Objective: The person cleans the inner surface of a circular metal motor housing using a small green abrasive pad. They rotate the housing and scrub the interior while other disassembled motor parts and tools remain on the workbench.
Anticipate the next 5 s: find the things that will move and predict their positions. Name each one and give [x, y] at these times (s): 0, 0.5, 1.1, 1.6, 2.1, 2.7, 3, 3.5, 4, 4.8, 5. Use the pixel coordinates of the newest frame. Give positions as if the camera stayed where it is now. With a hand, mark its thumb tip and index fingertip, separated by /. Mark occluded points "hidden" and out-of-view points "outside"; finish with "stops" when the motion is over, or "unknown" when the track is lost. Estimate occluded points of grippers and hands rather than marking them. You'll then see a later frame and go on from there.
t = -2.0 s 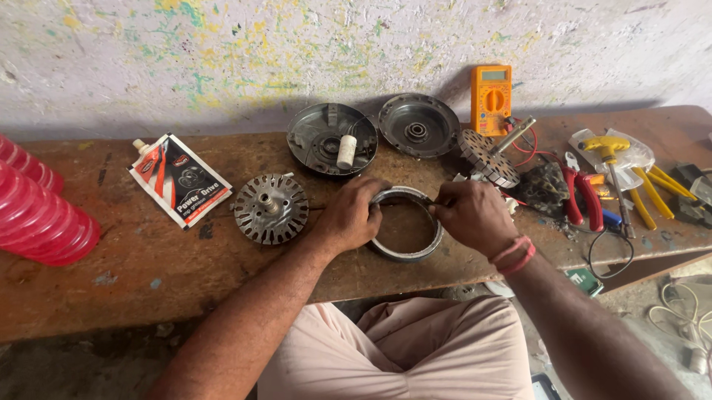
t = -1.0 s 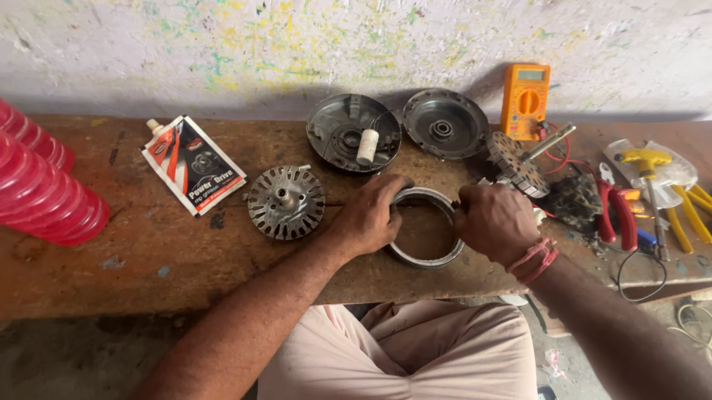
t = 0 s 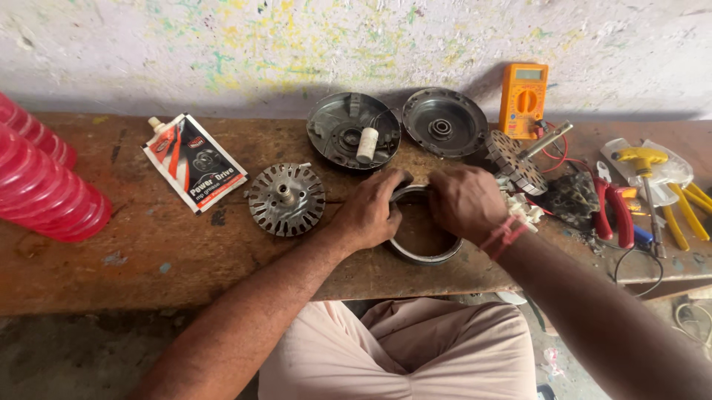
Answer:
small green abrasive pad: hidden hidden hidden hidden [479, 224] [471, 195] [461, 203] [469, 227] [440, 193] hidden hidden
left hand: [398, 210]/[406, 173] [398, 208]/[405, 173] [399, 212]/[405, 172] [398, 213]/[406, 174] [400, 209]/[384, 186] [413, 199]/[416, 181] [411, 199]/[414, 176] [403, 201]/[406, 176] [403, 199]/[404, 185] stops
right hand: [431, 189]/[439, 190] [438, 198]/[448, 197] [425, 194]/[422, 184] [413, 199]/[413, 188] [476, 192]/[478, 208] [470, 201]/[474, 197] [465, 209]/[470, 211] [460, 207]/[472, 220] [439, 187]/[451, 187] [434, 187]/[445, 189] [448, 196]/[459, 198]

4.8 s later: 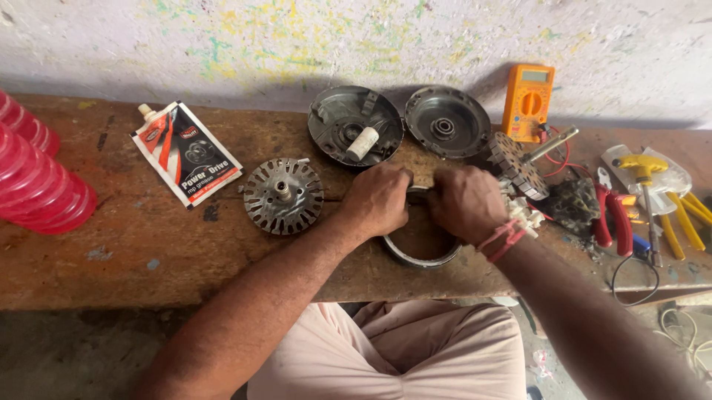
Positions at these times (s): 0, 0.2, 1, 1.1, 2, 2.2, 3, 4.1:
right hand: [432, 191]/[443, 193] [446, 200]/[457, 203] [418, 201]/[433, 191] [422, 199]/[429, 187] [421, 198]/[431, 187] [453, 211]/[463, 204] [417, 200]/[434, 186] [442, 204]/[457, 202]

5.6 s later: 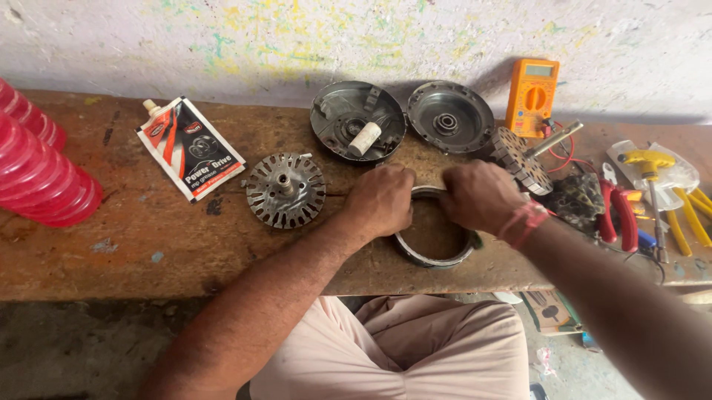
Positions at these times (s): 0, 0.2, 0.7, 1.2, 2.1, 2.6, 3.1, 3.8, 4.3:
small green abrasive pad: [473, 237] [465, 236] [444, 234] [471, 194] [496, 244] [492, 244] [484, 244] hidden hidden
left hand: [403, 208]/[401, 186] [407, 211]/[401, 186] [409, 212]/[403, 188] [422, 201]/[410, 185] [401, 197]/[404, 183] stops
right hand: [444, 192]/[457, 195] [428, 196]/[435, 188] [424, 196]/[433, 194] [473, 198]/[474, 199] [461, 201]/[472, 204] [459, 203]/[466, 200] [454, 199]/[464, 198] [436, 193]/[444, 186] [440, 195]/[451, 193]

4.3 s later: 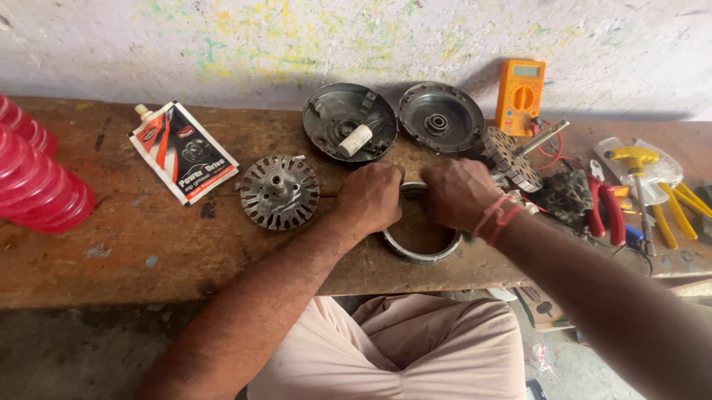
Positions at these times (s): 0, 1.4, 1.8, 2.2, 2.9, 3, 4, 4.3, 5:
small green abrasive pad: hidden [491, 222] [475, 201] [451, 211] hidden hidden hidden hidden hidden
left hand: [391, 199]/[393, 184] [401, 212]/[380, 192] [409, 195]/[410, 176] [401, 202]/[389, 186] [395, 200]/[397, 186] [397, 201]/[398, 184] [393, 202]/[394, 187] [395, 205]/[393, 188] [402, 200]/[392, 180]
right hand: [427, 193]/[437, 190] [489, 188]/[488, 199] [468, 207]/[474, 197] [445, 208]/[452, 207] [421, 189]/[432, 186] [423, 189]/[433, 186] [423, 195]/[430, 191] [415, 198]/[424, 193] [454, 199]/[461, 201]

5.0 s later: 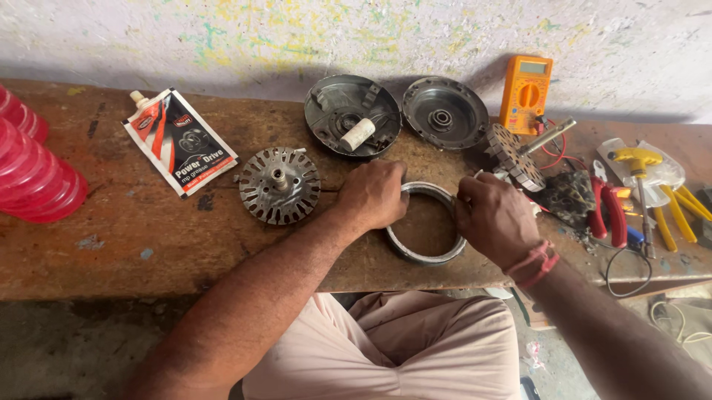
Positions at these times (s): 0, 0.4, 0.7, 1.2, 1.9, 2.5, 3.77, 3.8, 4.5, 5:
small green abrasive pad: hidden hidden hidden hidden hidden hidden [441, 199] [444, 189] [414, 173] [403, 179]
left hand: [405, 199]/[395, 178] [406, 200]/[396, 178] [407, 200]/[400, 179] [405, 199]/[398, 176] [404, 199]/[397, 179] [400, 203]/[396, 181] [403, 200]/[396, 182] [403, 199]/[396, 182] [416, 161]/[406, 170] [415, 189]/[414, 168]
right hand: [458, 200]/[464, 202] [455, 212]/[453, 206] [443, 203]/[432, 195] [459, 213]/[452, 203] [443, 207]/[433, 195] [454, 206]/[448, 198] [449, 190]/[447, 186] [448, 190]/[446, 186] [436, 158]/[435, 162] [433, 171]/[447, 183]

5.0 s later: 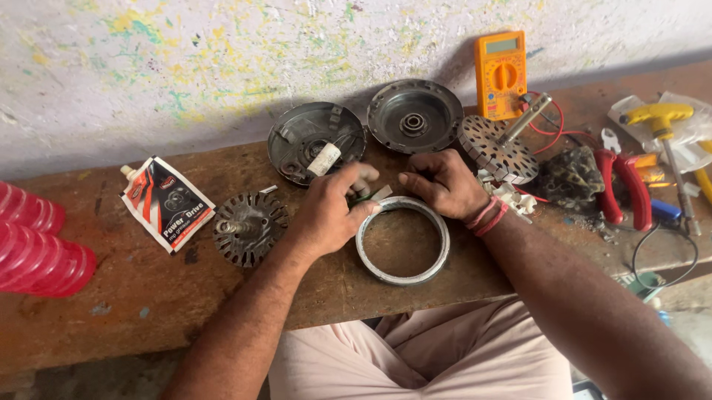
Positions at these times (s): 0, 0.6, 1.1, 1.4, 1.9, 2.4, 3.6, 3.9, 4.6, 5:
small green abrasive pad: [367, 196] [381, 202] [379, 204] hidden hidden hidden hidden hidden hidden hidden
left hand: [382, 204]/[376, 182] [381, 209]/[372, 203] [380, 205]/[371, 201] [389, 197]/[390, 194] [383, 204]/[381, 200] [379, 200]/[378, 200] [379, 203]/[382, 199] [396, 198]/[398, 196] [376, 201]/[380, 198] [370, 201]/[374, 200]
right hand: [403, 180]/[424, 188] [411, 199]/[410, 189] [415, 211]/[414, 191] [414, 209]/[401, 184] [412, 206]/[409, 190] [411, 209]/[403, 191] [413, 207]/[406, 185] [415, 204]/[390, 180] [410, 208]/[403, 187] [412, 210]/[405, 189]

